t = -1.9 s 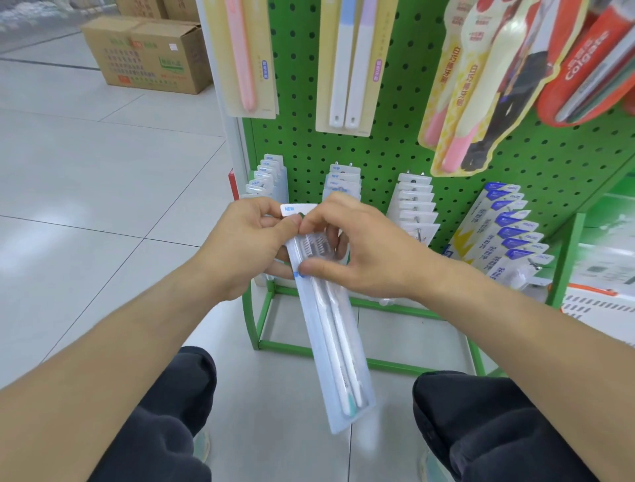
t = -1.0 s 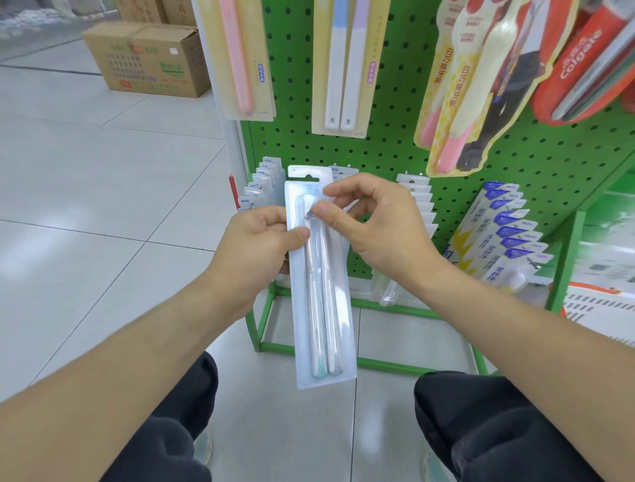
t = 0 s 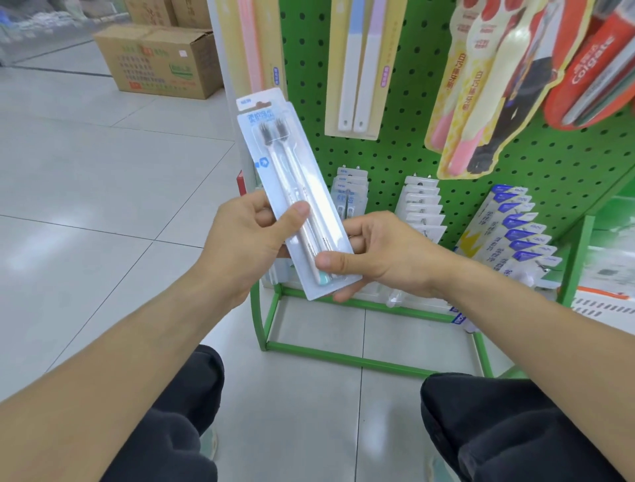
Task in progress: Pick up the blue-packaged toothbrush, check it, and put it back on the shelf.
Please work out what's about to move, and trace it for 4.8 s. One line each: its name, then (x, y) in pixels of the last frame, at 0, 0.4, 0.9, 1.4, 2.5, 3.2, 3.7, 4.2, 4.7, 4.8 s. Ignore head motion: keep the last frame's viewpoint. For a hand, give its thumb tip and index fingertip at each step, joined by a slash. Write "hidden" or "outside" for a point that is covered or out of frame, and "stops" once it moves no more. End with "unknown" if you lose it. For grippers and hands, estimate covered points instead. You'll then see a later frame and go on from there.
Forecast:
blue twin toothbrush pack: (296, 196) (292, 207) (256, 244) (296, 252) (337, 338) (329, 306) (309, 301) (326, 289) (344, 259) (344, 256)
left hand: (300, 204)/(305, 201) (319, 249)/(308, 219) (303, 249)/(310, 264) (302, 301)/(325, 280) (339, 273)/(315, 307) (356, 290)/(322, 256) (307, 298)/(312, 293) (338, 261)/(326, 260) (338, 256)/(335, 254) (340, 253)/(337, 251)
right hand: (322, 266)/(309, 253) (336, 295)/(315, 270) (294, 303)/(291, 279) (300, 317)/(310, 228) (335, 250)/(357, 235) (353, 243)/(353, 219) (360, 249)/(357, 248) (356, 236)/(361, 233) (366, 191)/(356, 182) (359, 192)/(357, 189)

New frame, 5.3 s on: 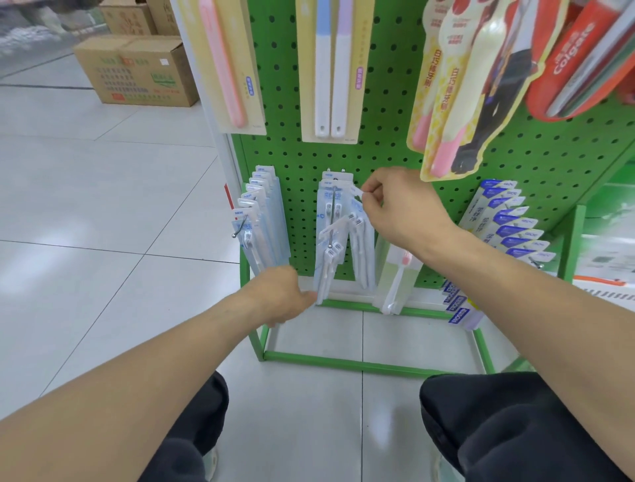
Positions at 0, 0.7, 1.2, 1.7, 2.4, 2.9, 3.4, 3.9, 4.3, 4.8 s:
blue twin toothbrush pack: (361, 237) (330, 323) (301, 346) (298, 335) (278, 326) (319, 297) (325, 330) (386, 474) outside outside
left hand: (313, 292)/(288, 309) (319, 271)/(315, 285) (301, 254)/(296, 274) (274, 241)/(278, 259) (292, 250)/(293, 277) (295, 240)/(313, 243) (297, 242)/(324, 245) (333, 321)/(348, 325) (366, 456)/(363, 470) (366, 426)/(363, 448)
right hand: (371, 189)/(367, 191) (338, 252)/(342, 259) (300, 232)/(312, 253) (276, 255)/(269, 242) (294, 295)/(304, 277) (298, 266)/(310, 246) (331, 240)/(341, 235) (364, 359)/(367, 370) (383, 463)/(391, 475) (364, 481)/(364, 456)

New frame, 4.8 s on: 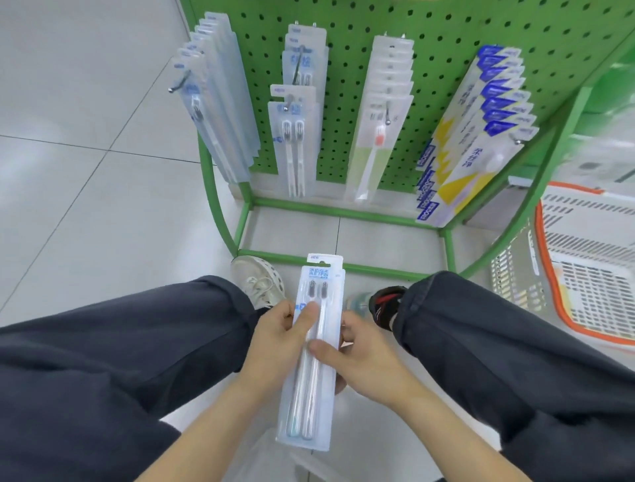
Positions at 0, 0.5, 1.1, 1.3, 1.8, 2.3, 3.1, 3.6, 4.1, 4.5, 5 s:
blue twin toothbrush pack: (313, 353) (319, 325) (335, 286) (330, 280) (351, 315) (340, 361) (321, 291) (279, 205) (283, 182) (288, 180) (293, 173)
left hand: (318, 299)/(315, 319) (318, 306)/(320, 305) (327, 323)/(325, 309) (326, 315)/(324, 292) (338, 338)/(357, 336) (350, 340)/(349, 335) (326, 296)/(334, 278) (275, 175)/(270, 168) (278, 167)/(279, 164) (283, 164)/(283, 168) (285, 164)/(284, 171)
right hand: (310, 341)/(314, 324) (318, 352)/(328, 330) (330, 340)/(338, 305) (327, 346)/(329, 304) (340, 320)/(369, 283) (348, 302)/(363, 304) (339, 279)/(357, 249) (300, 175)/(309, 152) (303, 164)/(306, 157) (332, 87)/(325, 50) (307, 40)/(312, 46)

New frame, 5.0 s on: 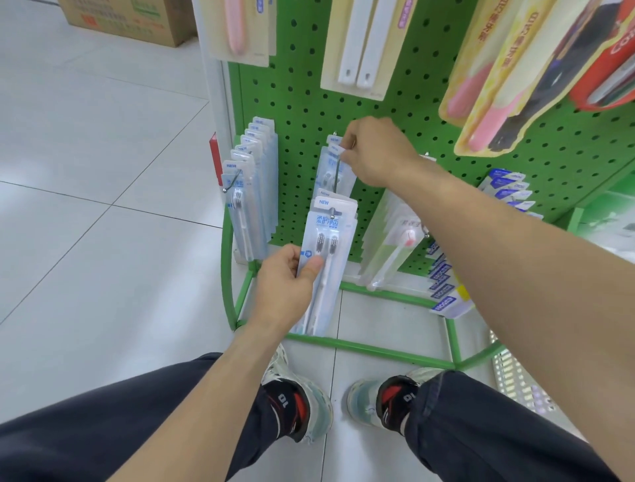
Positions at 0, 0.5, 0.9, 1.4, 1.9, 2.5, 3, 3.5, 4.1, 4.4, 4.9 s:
blue twin toothbrush pack: (323, 264) (326, 246) stops
blue twin toothbrush pack: (335, 174) (364, 225) (372, 286) outside outside outside outside (361, 474) (368, 426) (389, 406) (389, 388)
left hand: (317, 256)/(316, 262) (305, 267)/(288, 247) (320, 327)/(326, 306) (375, 451)/(374, 447) (368, 424)/(372, 435) (344, 396)/(356, 403) (364, 419)/(375, 404) (362, 416)/(368, 397) (361, 422)/(359, 409) (376, 436)/(370, 419) (397, 450)/(378, 384)
right hand: (346, 150)/(348, 154) (384, 173)/(378, 179) (400, 262)/(395, 263) (410, 416)/(406, 427) (382, 397)/(377, 410) (373, 418)/(360, 400) (383, 401)/(375, 412) (371, 425)/(374, 384) (379, 402)/(410, 362) (395, 391)/(401, 378) (382, 399)/(387, 391)

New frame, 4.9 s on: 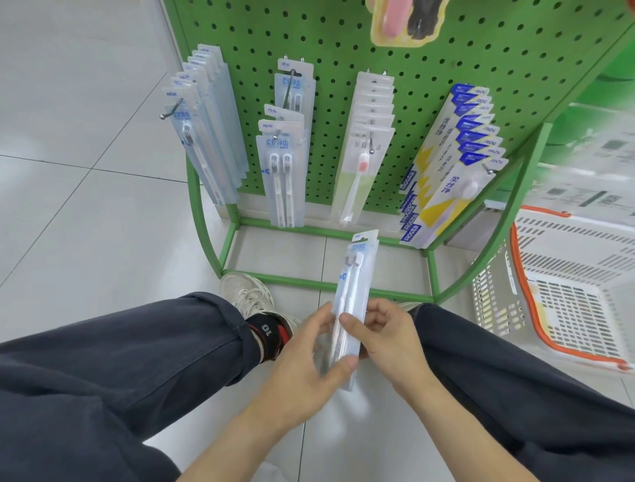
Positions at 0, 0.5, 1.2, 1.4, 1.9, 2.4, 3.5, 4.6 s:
blue twin toothbrush pack: (351, 308) (337, 319) (351, 350) (353, 330) (320, 341) (287, 250) (277, 189) (281, 177)
blue twin toothbrush pack: (295, 87) (295, 87) (295, 87) (295, 87) (295, 87) (295, 87) (291, 88) (321, 169)
left hand: (352, 356)/(336, 302) (334, 360)/(328, 329) (338, 355)/(335, 349) (354, 366)/(335, 314) (298, 351)/(326, 322) (268, 223)/(269, 212) (271, 177)/(258, 156) (278, 207)/(247, 174)
right hand: (341, 316)/(348, 310) (333, 326)/(362, 288) (373, 290)/(391, 309) (374, 300)/(388, 318) (325, 314)/(339, 307) (282, 221)/(293, 202) (334, 92)/(305, 57) (345, 126)/(344, 101)

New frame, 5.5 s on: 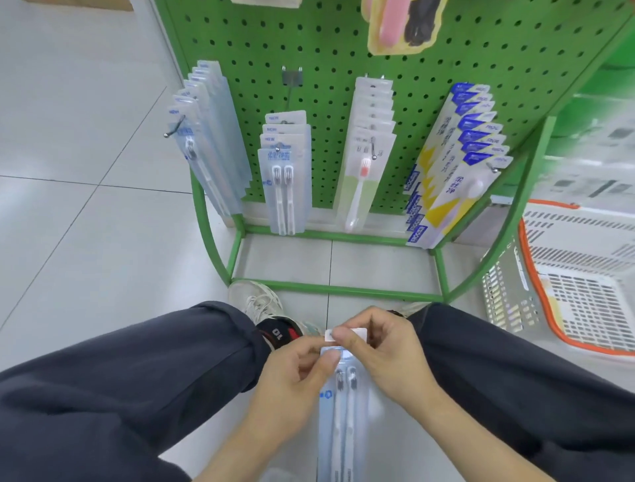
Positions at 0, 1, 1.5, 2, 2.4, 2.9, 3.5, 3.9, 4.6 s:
blue twin toothbrush pack: (342, 412) (344, 403) (325, 398) (327, 398) (329, 357) (326, 326) (330, 304) (320, 315) (363, 356)
left hand: (335, 347)/(345, 343) (306, 327)/(310, 323) (322, 336)/(329, 334) (329, 343)/(334, 332) (310, 334)/(308, 326) (316, 333)/(313, 329) (333, 347)/(327, 322) (323, 343)/(344, 327) (337, 370)/(351, 368)
right hand: (333, 330)/(340, 335) (313, 361)/(305, 327) (318, 356)/(332, 327) (343, 321)/(341, 321) (330, 331)/(342, 296) (325, 344)/(325, 335) (337, 374)/(333, 336) (330, 374)/(331, 325) (373, 308)/(390, 297)

